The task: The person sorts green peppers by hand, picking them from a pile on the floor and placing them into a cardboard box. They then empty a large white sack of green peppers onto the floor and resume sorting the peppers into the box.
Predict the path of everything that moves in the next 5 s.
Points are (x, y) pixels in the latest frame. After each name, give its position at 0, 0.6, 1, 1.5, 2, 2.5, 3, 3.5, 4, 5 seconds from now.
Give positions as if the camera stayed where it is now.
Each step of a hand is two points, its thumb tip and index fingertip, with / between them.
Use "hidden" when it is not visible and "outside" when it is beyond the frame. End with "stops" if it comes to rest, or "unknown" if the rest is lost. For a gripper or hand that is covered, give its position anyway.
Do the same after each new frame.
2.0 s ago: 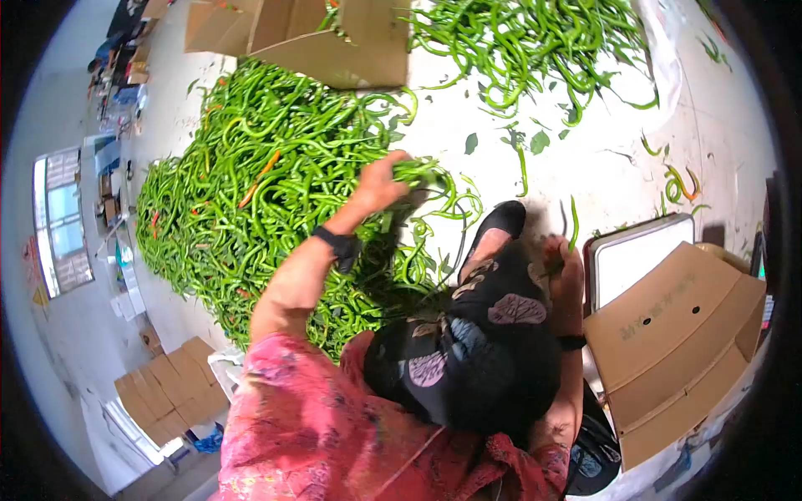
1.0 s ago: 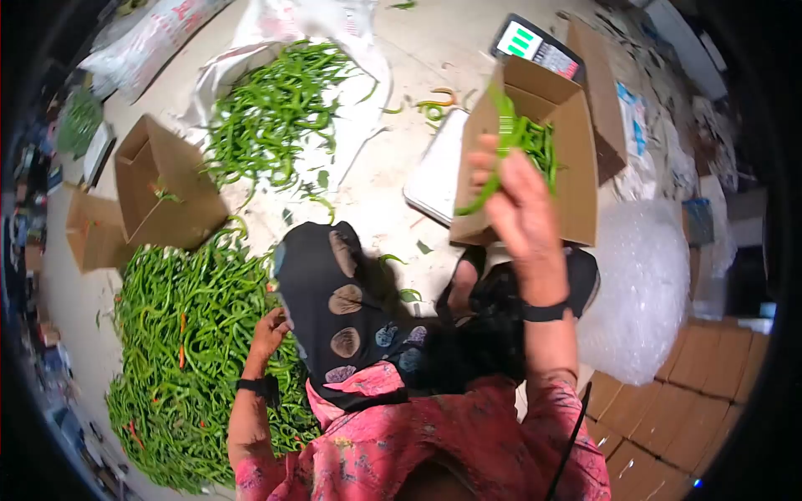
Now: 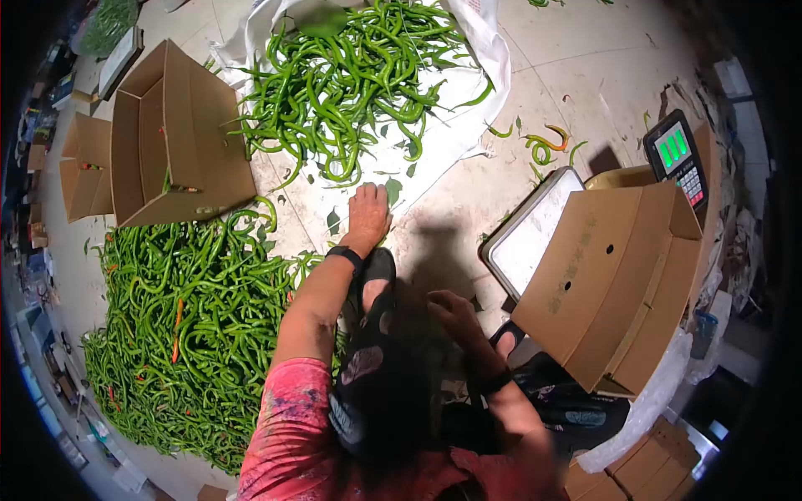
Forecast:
large white woven sack: (420, 106) (410, 110) (422, 115) (421, 63) (437, 67) (452, 52) outside outside hidden (417, 37)
small heap of green peppers: (351, 81) (360, 98) (375, 131) (393, 152) (488, 141) (419, 194) (404, 152) (439, 138) stops
left hand: (390, 214)/(385, 190) (427, 258)/(430, 251) (324, 33)/outside (347, 113)/(357, 98) (372, 299)/(380, 281) (361, 77)/(363, 62) unknown
right hand: (430, 306)/(430, 293) (441, 234)/(437, 235) (439, 278)/(448, 274) (450, 279)/(469, 266) (424, 145)/(417, 124) (403, 155)/(406, 125) (522, 148)/(531, 132) (556, 108)/(560, 91) (467, 6)/outside unknown

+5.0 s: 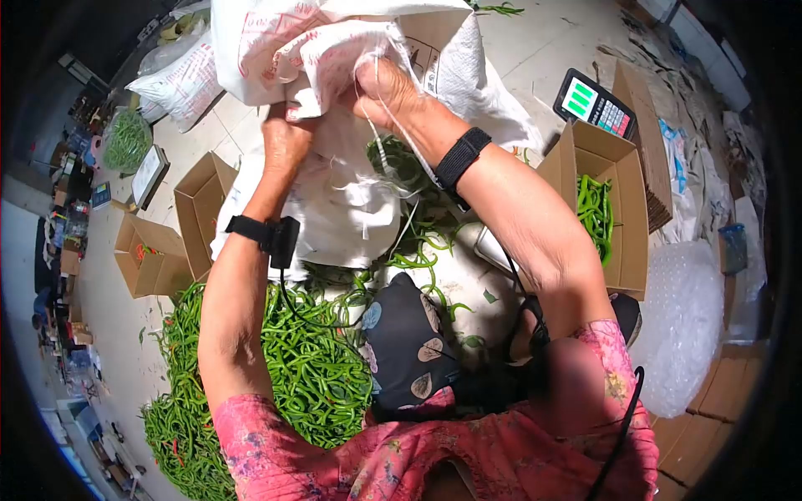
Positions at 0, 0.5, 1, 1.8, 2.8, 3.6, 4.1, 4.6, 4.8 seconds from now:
large white woven sack: (351, 125) (284, 129) (197, 103) (337, 231) (737, 143) hidden hidden hidden hidden
left hand: (316, 108)/(296, 90) (145, 62)/(159, 31) (92, 70)/(91, 67) (234, 203)/(226, 182) (677, 108)/(690, 103) (292, 407)/(287, 391) (363, 314)/(362, 305) (393, 373)/(397, 364) (380, 355)/(381, 349)
right hand: (335, 49)/(314, 50) (375, 164)/(375, 145) (295, 80)/(269, 99) (316, 242)/(307, 231) (639, 272)/(622, 268) (504, 303)/(487, 300) (470, 303)/(466, 303) (473, 286)/(469, 285) (450, 293)/(445, 289)

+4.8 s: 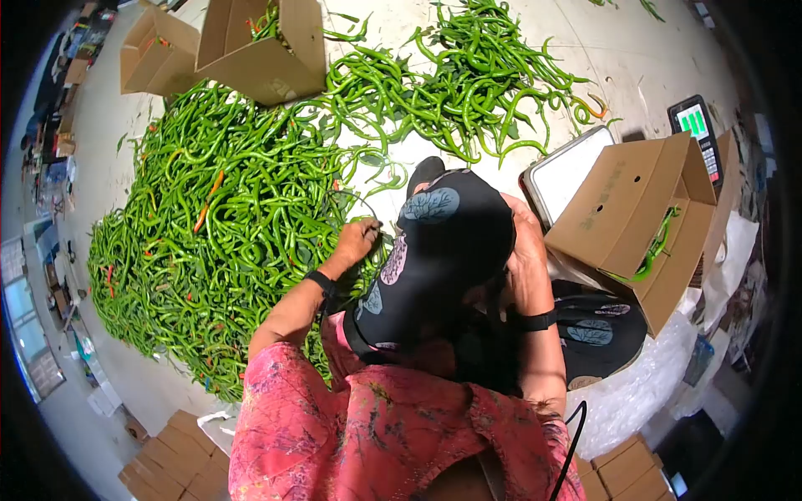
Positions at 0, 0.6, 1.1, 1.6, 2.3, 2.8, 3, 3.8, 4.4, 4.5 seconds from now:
handful of long curved green peppers: hidden hidden hidden (387, 74) (419, 82) (438, 123) (472, 151) (531, 120) (519, 134) (520, 135)
left hand: (374, 233)/(377, 225) (391, 148)/(376, 147) (345, 264)/(343, 261) (405, 77)/(399, 63) (407, 109)/(407, 102) (422, 123)/(416, 120) (442, 161)/(434, 155) (530, 161)/(526, 137) (508, 103)/(511, 99) (502, 93)/(508, 90)
right hand: (501, 202)/(494, 195) (488, 204)/(481, 203) (473, 199)/(464, 200) (467, 202)/(461, 200) (474, 182)/(466, 181) (482, 142)/(465, 132) (496, 150)/(485, 133) (526, 157)/(521, 136) (559, 165)/(546, 153) (564, 167)/(550, 156)

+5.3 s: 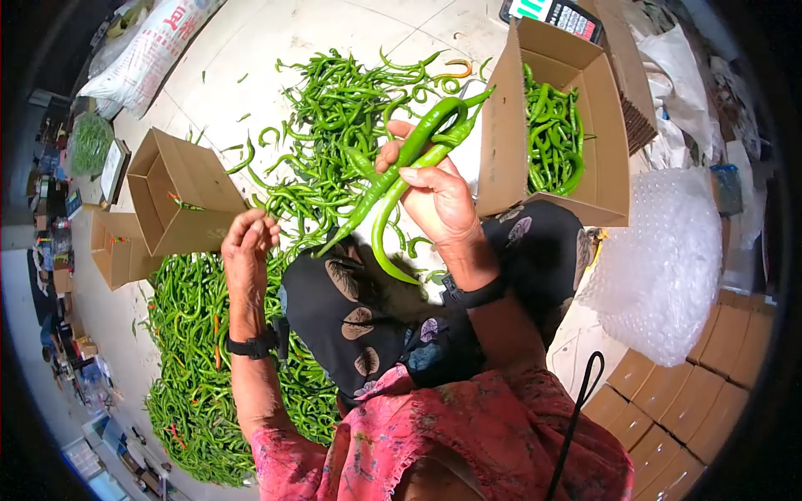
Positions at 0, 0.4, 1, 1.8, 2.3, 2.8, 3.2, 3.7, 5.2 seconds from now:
open cardboard box of green peppers: (551, 125) (551, 125) (551, 125) (524, 142) (474, 132) (479, 139) (485, 137) (488, 136) (501, 126)
handful of long curved green peppers: (407, 169) (571, 180) (616, 160) (561, 171) (492, 159) (483, 155) (480, 129) (486, 148) (544, 117)
left hand: (258, 222)/(262, 213) (295, 279)/(298, 272) (325, 278)/(324, 272) (455, 116)/(462, 111) (513, 73)/(518, 64) (497, 116)/(498, 102) (455, 112)/(457, 97) (456, 126)/(460, 110) (537, 137)/(551, 108)
right hand: (409, 172)/(394, 126) (604, 126)/(548, 84) (612, 122)/(604, 125) (612, 146)/(605, 134) (545, 112)/(552, 107) (553, 111)/(550, 92) (563, 116)/(563, 84) (563, 115)/(561, 84) (570, 115)/(565, 83)

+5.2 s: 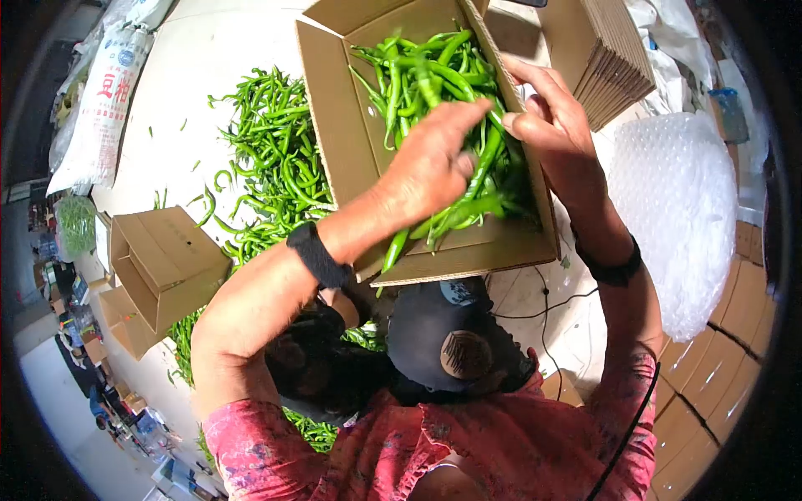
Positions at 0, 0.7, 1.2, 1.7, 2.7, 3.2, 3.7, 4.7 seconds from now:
open cardboard box of green peppers: (426, 140) (441, 143) (465, 143) (468, 145) (480, 113) stops
handful of long curved green peppers: (464, 144) (531, 158) (531, 158) (531, 158) hidden hidden hidden hidden
long green pepper: hidden (420, 243) (421, 74) (457, 125) hidden hidden hidden hidden
pair of green peppers: hidden hidden hidden hidden (553, 173) (539, 153) (589, 48) hidden
left hand: (473, 155)/(487, 105) (411, 238)/(429, 228) (388, 14)/outside (429, 122)/(451, 121) (452, 111)/(508, 96) (320, 180)/(347, 151) (273, 241)/(279, 223) (299, 313)/(299, 306)
right hand: (514, 119)/(500, 62) (547, 118)/(536, 69) (563, 115)/(556, 70) (571, 115)/(564, 73) (578, 146)/(565, 131) (569, 155)/(565, 142) (619, 29)/(599, 9) (258, 287)/(228, 278)

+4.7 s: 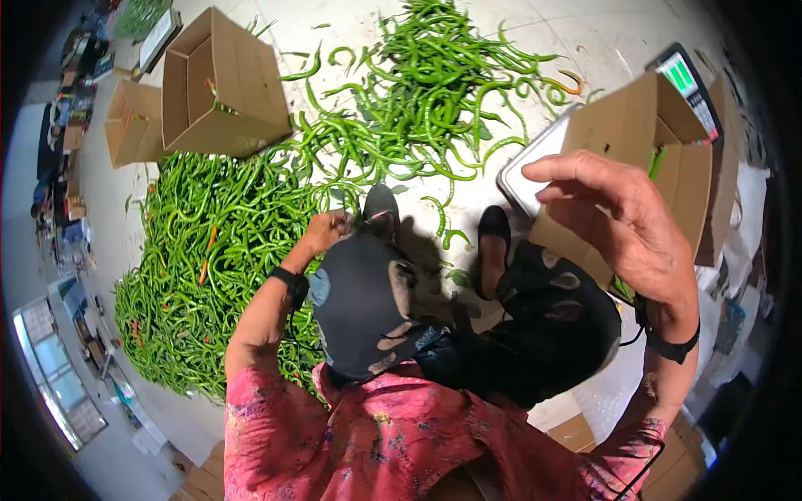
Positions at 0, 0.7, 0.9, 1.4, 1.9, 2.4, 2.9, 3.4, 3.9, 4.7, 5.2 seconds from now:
bunch of long green peppers: hidden (345, 142) (358, 136) (328, 137) (389, 159) (421, 180) (396, 155) (408, 143) (414, 137) (413, 130) (524, 213)
pointed green pepper: hidden hidden hidden hidden hidden (325, 128) (338, 158) hidden hidden hidden hidden
long curved green pepper: hidden hidden hidden hidden hidden hidden hidden hidden (369, 113) (353, 100) (349, 148)
left hand: (346, 229)/(349, 222) (356, 155)/(343, 153) (365, 147)/(369, 144) (339, 151)/(356, 144) (387, 193)/(391, 186) (321, 127)/(314, 118) (340, 168)/(341, 164) (335, 156)/(337, 154) (387, 142)/(387, 134) (355, 59)/(365, 65) (343, 65)/(399, 58)
right hand: (563, 214)/(539, 180) (364, 172)/(358, 164) (364, 174)/(365, 164) (361, 164)/(372, 146) (395, 130)/(386, 131) (429, 155)/(416, 160) (386, 142)/(383, 145) (408, 145)/(405, 147) (418, 141)/(410, 140) (390, 147)/(383, 129) (530, 210)/(480, 156)

